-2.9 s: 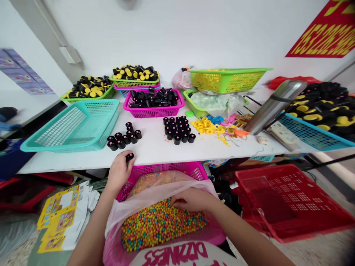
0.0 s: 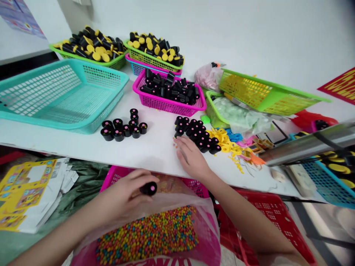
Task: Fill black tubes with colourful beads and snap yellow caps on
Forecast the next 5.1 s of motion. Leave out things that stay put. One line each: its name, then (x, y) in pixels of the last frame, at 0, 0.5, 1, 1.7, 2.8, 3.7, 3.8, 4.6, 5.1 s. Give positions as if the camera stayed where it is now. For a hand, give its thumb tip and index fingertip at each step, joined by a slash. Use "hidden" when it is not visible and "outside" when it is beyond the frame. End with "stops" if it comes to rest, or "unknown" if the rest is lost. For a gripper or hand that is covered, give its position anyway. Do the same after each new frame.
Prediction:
black tube with pink centre: (149, 189) (161, 183) (167, 179) (162, 184) (156, 195) (167, 196) stops
left hand: (151, 194)/(158, 180) (166, 189)/(169, 182) (176, 185)/(175, 177) (168, 192)/(171, 183) (162, 204)/(165, 191) (173, 205)/(176, 195) (173, 205)/(175, 197) stops
right hand: (180, 151)/(173, 141) (173, 146)/(169, 138) (170, 161)/(164, 153) (179, 178)/(165, 163) (181, 183)/(171, 183) (177, 185)/(175, 176) (171, 193)/(169, 185) (175, 197)/(167, 196) (173, 199)/(166, 195)

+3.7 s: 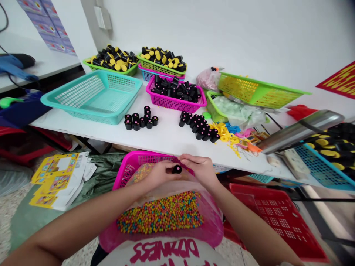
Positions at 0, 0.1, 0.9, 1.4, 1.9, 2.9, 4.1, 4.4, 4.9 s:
black tube with pink centre: (176, 170) (177, 170) (175, 169) (175, 169) (174, 171) (174, 170) (179, 170) (176, 170) (169, 158)
left hand: (180, 176)/(182, 170) (181, 176)/(182, 171) (181, 175)/(182, 172) (180, 176)/(181, 172) (180, 176)/(180, 174) (181, 176)/(182, 170) (183, 176)/(186, 167) (182, 176)/(184, 168) (173, 164)/(174, 156)
right hand: (183, 158)/(182, 154) (179, 164)/(177, 159) (182, 169)/(176, 167) (181, 170)/(176, 164) (179, 171)/(173, 164) (179, 169)/(171, 164) (186, 167)/(180, 161) (180, 167)/(178, 160) (179, 130)/(177, 129)

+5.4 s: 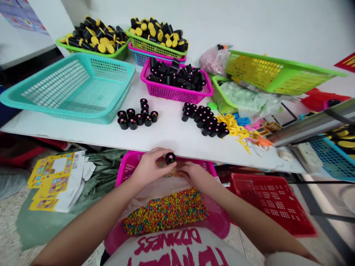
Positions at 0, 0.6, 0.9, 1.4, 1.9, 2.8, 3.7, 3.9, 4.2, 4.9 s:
black tube with pink centre: (170, 158) (175, 168) (174, 168) (177, 169) (176, 173) (177, 177) (177, 180) (176, 176) (174, 167) (173, 166)
left hand: (174, 163)/(174, 154) (179, 173)/(182, 164) (177, 174)/(180, 164) (180, 175)/(183, 166) (179, 181)/(185, 170) (179, 186)/(185, 175) (180, 189)/(185, 179) (179, 184)/(183, 174) (180, 174)/(182, 163) (179, 173)/(181, 164)
right hand: (181, 174)/(176, 176) (185, 169)/(181, 167) (182, 171)/(175, 169) (190, 147)/(184, 146) (165, 101)/(157, 96) (152, 105)/(153, 100) (174, 125)/(168, 126) (178, 134)/(171, 134) (181, 164)/(173, 165) (180, 166)/(171, 160)

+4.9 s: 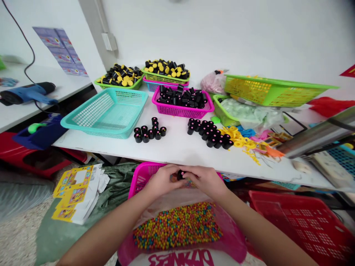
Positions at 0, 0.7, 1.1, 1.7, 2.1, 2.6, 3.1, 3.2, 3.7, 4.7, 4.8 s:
black tube with pink centre: (180, 174) (177, 173) (179, 176) (178, 175) (178, 177) (178, 178) (179, 179) (178, 177) (179, 175) (186, 187) (183, 186)
left hand: (186, 182)/(188, 173) (182, 179)/(184, 170) (183, 183)/(185, 171) (184, 183)/(187, 170) (183, 186)/(187, 173) (184, 186)/(188, 173) (183, 185)/(189, 175) (184, 184)/(189, 174) (183, 183)/(186, 175) (183, 187)/(186, 182) (179, 185)/(183, 182)
right hand: (186, 174)/(178, 169) (182, 162)/(177, 160) unknown

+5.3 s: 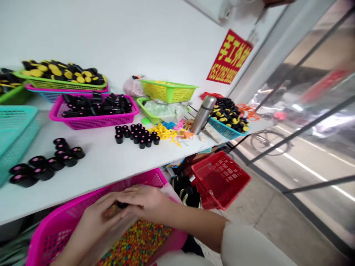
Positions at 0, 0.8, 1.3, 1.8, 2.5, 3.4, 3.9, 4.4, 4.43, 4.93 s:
black tube with pink centre: (121, 204) (125, 201) (132, 199) (136, 207) (138, 201) (133, 197) (123, 206) (119, 199) (119, 199) (79, 179)
left hand: (122, 208)/(124, 197) (128, 203)/(131, 194) (136, 201)/(139, 191) (135, 210)/(143, 196) (141, 206)/(144, 191) (135, 200)/(136, 189) (128, 212)/(130, 196) (121, 205)/(127, 187) (121, 205)/(127, 186) (87, 183)/(82, 171)
right hand: (123, 211)/(115, 202) (159, 138)/(159, 139) (154, 158)/(151, 158) (139, 200)/(137, 199) (170, 132)/(169, 132) (146, 174)/(144, 178) (125, 205)/(113, 204) (164, 139)/(160, 133) (165, 138)/(160, 133) (139, 225)/(133, 231)

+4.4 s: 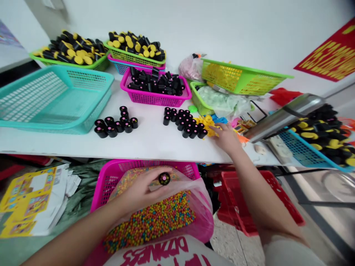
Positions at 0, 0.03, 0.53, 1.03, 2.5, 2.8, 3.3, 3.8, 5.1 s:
black tube with pink centre: (164, 179) (164, 179) (139, 147) (128, 132) (127, 136) stops
black tube with pink centre: (166, 120) (166, 120) (166, 120) (166, 120) (139, 213) (135, 194) (129, 203) (129, 209) (135, 213)
left hand: (165, 185)/(173, 171) (165, 185)/(173, 171) (143, 154)/(141, 141) (130, 138)/(126, 126) (143, 226)/(150, 208) (139, 204)/(145, 189) (134, 216)/(139, 194) (132, 224)/(135, 200) (135, 224)/(142, 208)
right hand: (213, 135)/(210, 127) (214, 134)/(210, 127) (172, 207)/(166, 208) (171, 206)/(163, 205) unknown

